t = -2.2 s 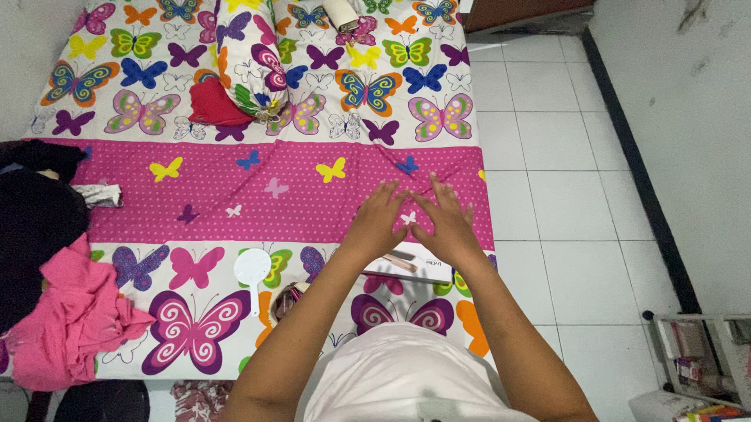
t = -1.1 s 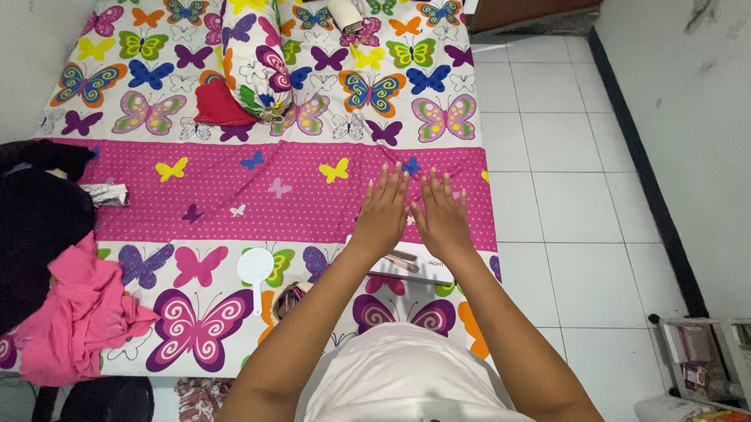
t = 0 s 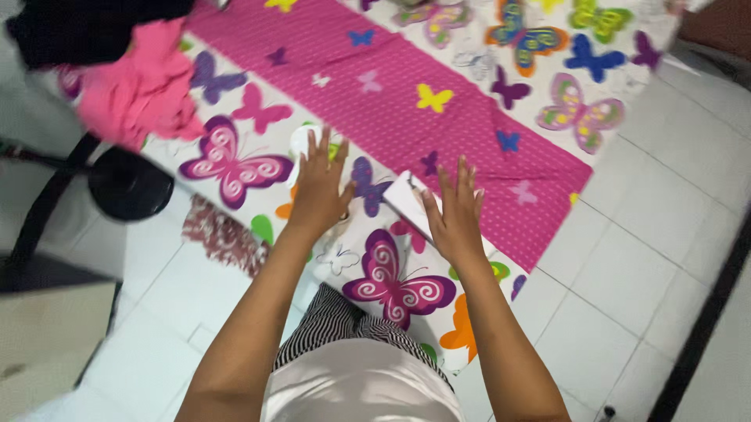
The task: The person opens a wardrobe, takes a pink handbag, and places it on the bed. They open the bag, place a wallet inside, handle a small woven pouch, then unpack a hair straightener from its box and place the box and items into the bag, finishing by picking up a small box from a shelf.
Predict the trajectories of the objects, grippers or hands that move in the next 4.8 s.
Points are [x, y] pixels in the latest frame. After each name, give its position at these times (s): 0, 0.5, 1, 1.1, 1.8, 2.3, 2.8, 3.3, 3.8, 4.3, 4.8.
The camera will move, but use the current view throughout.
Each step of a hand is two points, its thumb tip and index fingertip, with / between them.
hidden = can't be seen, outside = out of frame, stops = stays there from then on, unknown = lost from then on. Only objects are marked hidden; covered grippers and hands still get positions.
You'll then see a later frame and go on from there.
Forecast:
pink handbag: hidden hidden hidden hidden hidden hidden hidden outside outside [22, 299] [24, 292]
cream lower wardrobe door: hidden outside outside outside outside outside outside [4, 327] outside outside outside
left hand: [354, 185]/[345, 137] [190, 260]/[148, 226] [87, 394]/[47, 378] [69, 408]/[27, 396] outside [8, 379]/outside [6, 363]/outside outside outside [51, 402]/[37, 397] [58, 402]/[50, 398]
right hand: [425, 193]/[441, 165] [260, 246]/[268, 214] [90, 355]/[91, 315] [64, 371]/[58, 334] outside outside outside [89, 327]/[95, 317] [68, 309]/[60, 299] [67, 311]/[73, 295] [72, 274]/[77, 270]

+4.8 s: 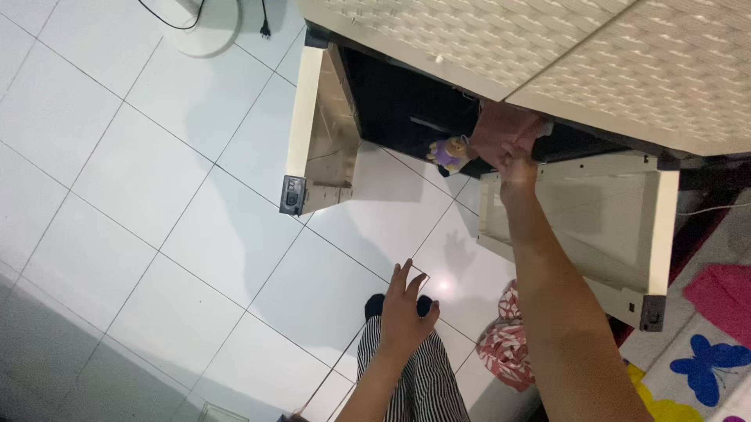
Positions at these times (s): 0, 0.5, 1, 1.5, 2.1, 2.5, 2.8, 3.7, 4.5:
pink handbag: [505, 131] [445, 235] [361, 326] [297, 318] [370, 283] [374, 248] [371, 252] outside [353, 330]
cream lower wardrobe door: [320, 135] [320, 135] [320, 135] [320, 135] [346, 158] [341, 147] [330, 154] [355, 160] [362, 143]
cream lower wardrobe door: [587, 232] [587, 232] [587, 232] [562, 234] [534, 214] [495, 179] [480, 178] [509, 193] [507, 174]
left hand: [434, 304]/[422, 276] [410, 273]/[397, 259] [354, 292]/[349, 287] [299, 279]/[262, 256] [394, 254]/[369, 199] [413, 213]/[389, 161] [404, 220]/[376, 168] [408, 355]/[388, 283] [410, 308]/[392, 262]
right hand: [512, 146]/[509, 141] [460, 263]/[449, 260] [516, 278]/[507, 271] [575, 253]/[619, 240] [471, 217]/[497, 195] [412, 184]/[452, 146] [405, 202]/[438, 158] [414, 191]/[446, 166] [401, 152]/[402, 149]

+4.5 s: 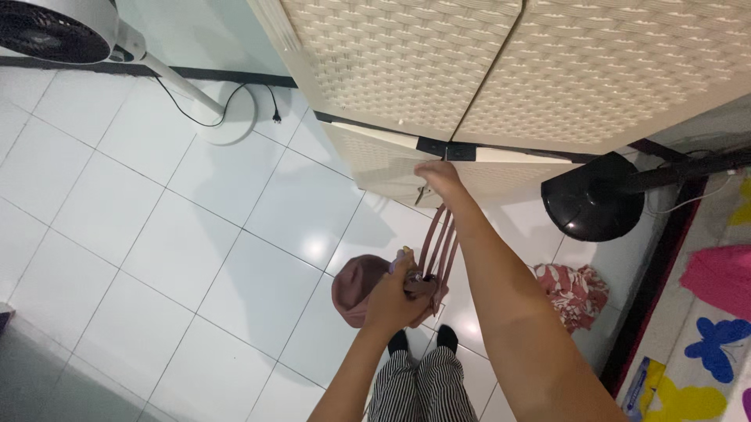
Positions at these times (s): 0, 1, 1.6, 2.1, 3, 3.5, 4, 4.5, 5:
pink handbag: [378, 293] [485, 406] outside outside outside outside outside outside outside
cream lower wardrobe door: [381, 162] [405, 178] [405, 178] hidden hidden hidden hidden hidden hidden
left hand: [429, 291]/[411, 254] outside outside outside outside outside outside outside outside
right hand: [416, 168]/[417, 166] [542, 367]/[520, 350] outside outside outside outside outside outside outside

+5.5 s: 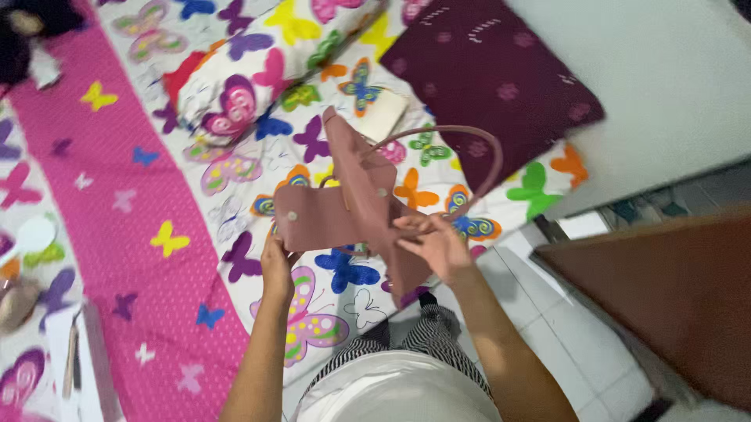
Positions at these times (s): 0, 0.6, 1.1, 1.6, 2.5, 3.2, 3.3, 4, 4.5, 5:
pink handbag: [361, 211] [362, 160] stops
brown wooden room door: [669, 299] [669, 299] [685, 276] outside outside outside outside [626, 234] stops
small metal keys: hidden hidden hidden hidden hidden hidden outside outside outside [608, 155]
left hand: [276, 236]/[289, 233] [330, 241]/[335, 241] [452, 184]/[455, 181] outside outside outside outside outside outside [601, 166]/[593, 159]
right hand: [435, 217]/[424, 232] [411, 192]/[410, 196] [666, 189]/[697, 186] outside outside outside outside outside outside [604, 164]/[588, 159]

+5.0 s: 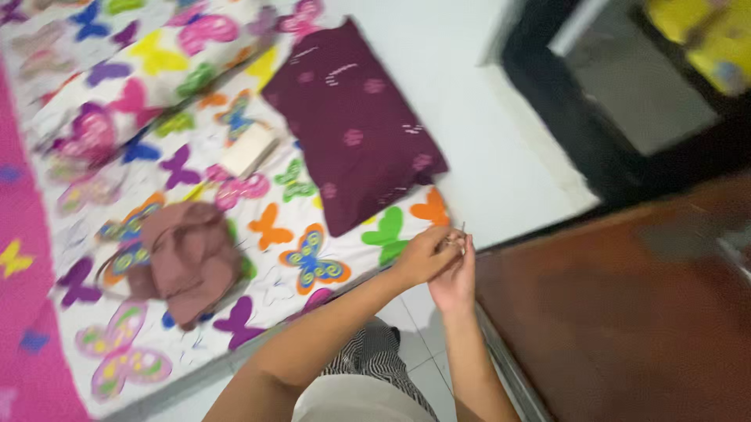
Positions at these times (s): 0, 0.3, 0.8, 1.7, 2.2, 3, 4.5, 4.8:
pink handbag: [190, 260] [190, 260] [190, 260] [186, 196] [127, 182] [139, 190] [149, 193] [156, 199]
small metal keys: [459, 237] [303, 247] [265, 228] [219, 190] stops
left hand: [459, 245]/[457, 234] [328, 249]/[333, 243] [253, 283]/[257, 284] [241, 268]/[238, 281] [202, 255]/[193, 246] [200, 259]/[202, 264] [161, 277]/[169, 277] [193, 276]/[190, 270]
right hand: [468, 239]/[453, 233] [340, 253]/[335, 252] [304, 234]/[302, 239] [210, 242]/[202, 240] [226, 232]/[218, 226] [215, 238]/[220, 229] [291, 194]/[302, 190] [238, 232]/[242, 229]

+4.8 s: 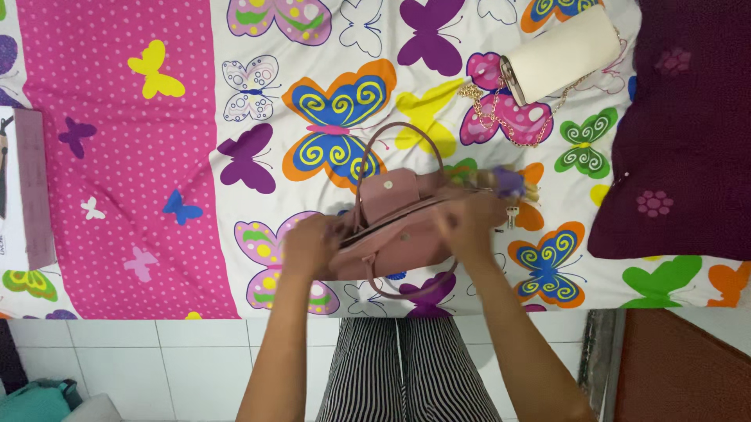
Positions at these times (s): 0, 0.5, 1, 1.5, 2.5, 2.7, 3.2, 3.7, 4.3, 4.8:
pink handbag: [405, 231] [406, 226] [410, 225] [407, 224] [397, 218] [393, 215] [390, 220] [390, 218] [388, 214] [387, 211]
small metal keys: [513, 217] [513, 217] [513, 217] [513, 217] [513, 217] [513, 217] [513, 217] [500, 209] [490, 203] [476, 208]
left hand: [336, 235]/[335, 218] [365, 211]/[360, 211] [361, 192]/[358, 200] [376, 231]/[368, 199] [374, 225]/[365, 213] [370, 219]/[364, 205] [368, 237]/[374, 240] [350, 220]/[364, 203] [353, 225]/[366, 219] [365, 239]/[366, 213]
right hand: [435, 211]/[443, 204] [402, 255]/[424, 253] [387, 253]/[397, 240] [378, 231]/[383, 228] [389, 244]/[396, 226] [391, 247]/[396, 242] [386, 259]/[391, 246] [460, 210]/[458, 202] [488, 212]/[495, 215] [479, 221]/[482, 219]

